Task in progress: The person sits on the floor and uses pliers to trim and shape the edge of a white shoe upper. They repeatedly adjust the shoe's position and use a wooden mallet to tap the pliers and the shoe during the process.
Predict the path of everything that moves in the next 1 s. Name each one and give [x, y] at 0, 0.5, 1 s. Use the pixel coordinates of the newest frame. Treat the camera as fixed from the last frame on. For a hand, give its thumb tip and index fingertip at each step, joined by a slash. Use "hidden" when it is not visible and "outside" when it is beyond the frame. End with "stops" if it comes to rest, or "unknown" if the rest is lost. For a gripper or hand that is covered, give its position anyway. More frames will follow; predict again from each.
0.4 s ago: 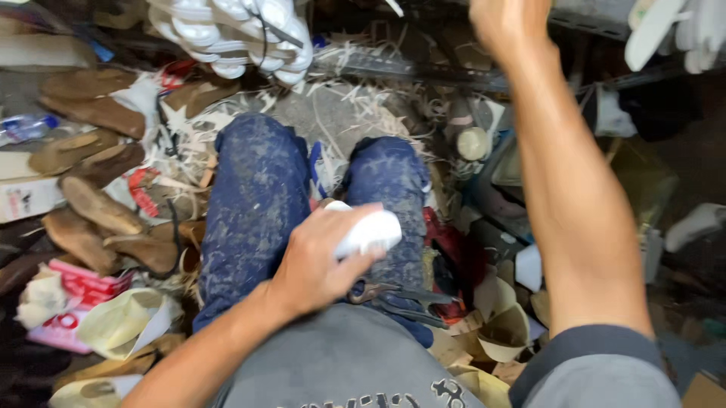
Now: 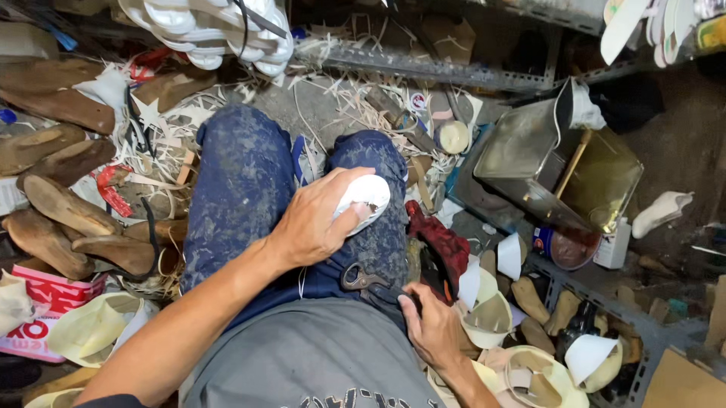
white shoe upper on a last: [362, 202] [365, 214] [379, 212]
metal lasting pliers: [383, 289] [416, 281] [429, 240]
left hand: [361, 207]/[370, 174] [355, 208]/[380, 177] [371, 223]/[394, 190]
right hand: [406, 300]/[407, 290] [405, 283]/[389, 288] [439, 250]/[440, 263]

